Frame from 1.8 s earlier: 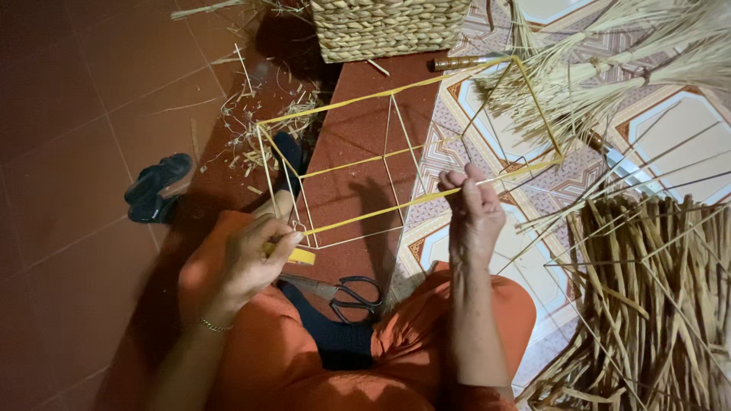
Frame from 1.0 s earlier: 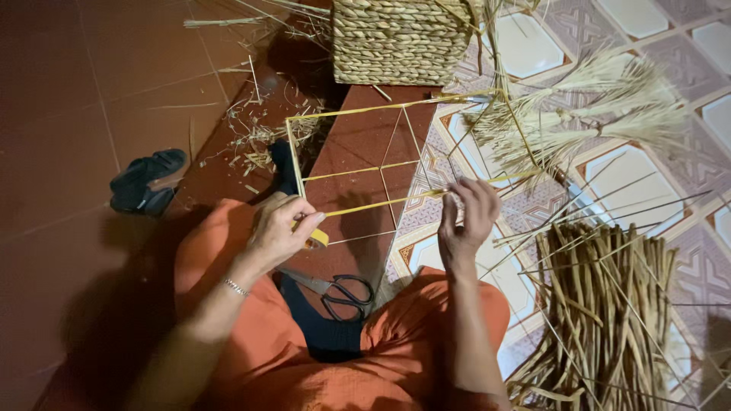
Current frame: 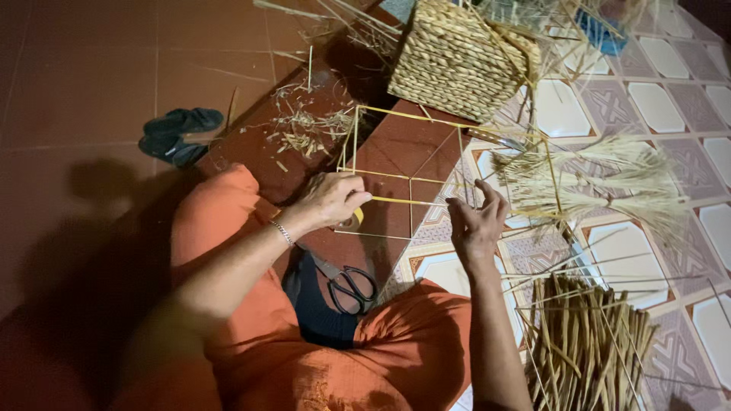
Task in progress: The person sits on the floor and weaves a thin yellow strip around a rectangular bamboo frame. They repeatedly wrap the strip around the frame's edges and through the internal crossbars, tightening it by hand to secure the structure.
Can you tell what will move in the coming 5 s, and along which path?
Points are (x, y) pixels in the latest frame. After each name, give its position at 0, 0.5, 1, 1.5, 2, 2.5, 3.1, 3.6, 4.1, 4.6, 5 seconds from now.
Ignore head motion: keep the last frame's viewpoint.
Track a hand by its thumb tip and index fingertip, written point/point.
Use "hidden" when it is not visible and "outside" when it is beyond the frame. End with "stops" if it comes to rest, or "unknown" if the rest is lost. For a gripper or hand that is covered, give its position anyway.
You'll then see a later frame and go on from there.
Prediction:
rectangular wire basket frame: (440, 180) (439, 177) (438, 173) (435, 169) (436, 172) (447, 165) (487, 127) (473, 154) (464, 162) (477, 158) (482, 156)
roll of yellow tape: (351, 216) (360, 217) (342, 206) (332, 197) (334, 201) (335, 201) (523, 113) (538, 206) (449, 170) (371, 133) (344, 121)
left hand: (369, 194)/(355, 197) (377, 198)/(364, 197) (356, 213)/(349, 196) (347, 195)/(336, 198) (350, 198)/(330, 209) (351, 190)/(332, 205) (498, 116)/(510, 107) (527, 183)/(536, 191) (465, 143)/(451, 157) (417, 119)/(380, 114) (390, 118)/(356, 106)
right hand: (452, 205)/(452, 201) (384, 202)/(384, 201) (380, 199)/(378, 196) (370, 198)/(376, 198) (359, 200)/(371, 198) (381, 180)/(381, 182) (600, 113)/(591, 128) (582, 218)/(574, 222) (569, 213)/(560, 219) (575, 210)/(568, 218) (577, 207)/(567, 216)

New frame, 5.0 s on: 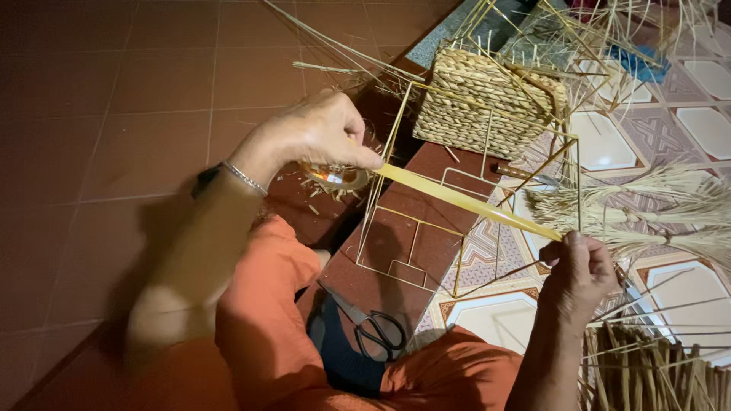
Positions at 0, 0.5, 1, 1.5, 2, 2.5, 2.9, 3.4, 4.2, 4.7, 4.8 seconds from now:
roll of yellow tape: (336, 172) (340, 171) hidden hidden hidden hidden (406, 223) (408, 225) (409, 222) (400, 219) (399, 220)
left hand: (376, 166)/(347, 158) (374, 168)/(342, 163) (382, 169)/(388, 161) (390, 187)/(379, 179) (377, 183)/(371, 188) (420, 220)/(418, 214) (424, 222)/(418, 218) (423, 222)/(413, 217) (425, 222)/(417, 216) (415, 219)/(408, 211) (412, 218)/(407, 211)
right hand: (580, 235)/(572, 245) (579, 233)/(571, 240) (577, 232)/(572, 239) (533, 220)/(543, 220) (542, 211)/(554, 217) (577, 198)/(589, 204) (493, 212)/(498, 205) (473, 217)/(491, 215) (490, 218)/(517, 210) (536, 217)/(551, 212) (534, 220)/(546, 210)

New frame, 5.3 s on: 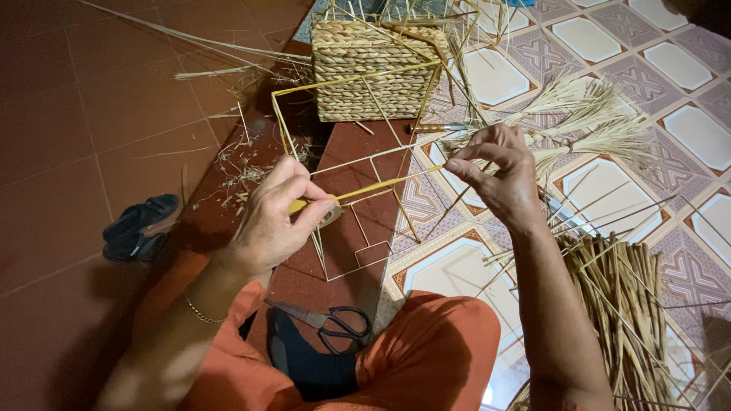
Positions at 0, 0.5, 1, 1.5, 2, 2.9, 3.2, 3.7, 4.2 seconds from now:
rectangular wire basket frame: (384, 161) (386, 161) (385, 157) (385, 147) (382, 148) (370, 143) (371, 143) (367, 132) (389, 156)
roll of yellow tape: (316, 211) (317, 211) (329, 203) (336, 200) (321, 198) (295, 225) (300, 227) (317, 177) (442, 163)
left hand: (331, 205)/(322, 198) (331, 203)/(321, 197) (340, 192)/(327, 192) (350, 195)/(338, 194) (348, 201)/(338, 169) (306, 201)/(310, 193) (313, 202)/(315, 192) (303, 215)/(300, 203) (418, 178)/(425, 170)
right hand: (446, 170)/(457, 160) (451, 168)/(492, 153) (446, 156)/(465, 137) (380, 179)/(392, 176) (381, 175)/(387, 173) (373, 166)/(382, 154) (342, 171)/(342, 161) (372, 129)/(370, 125) (510, 148)/(509, 165)

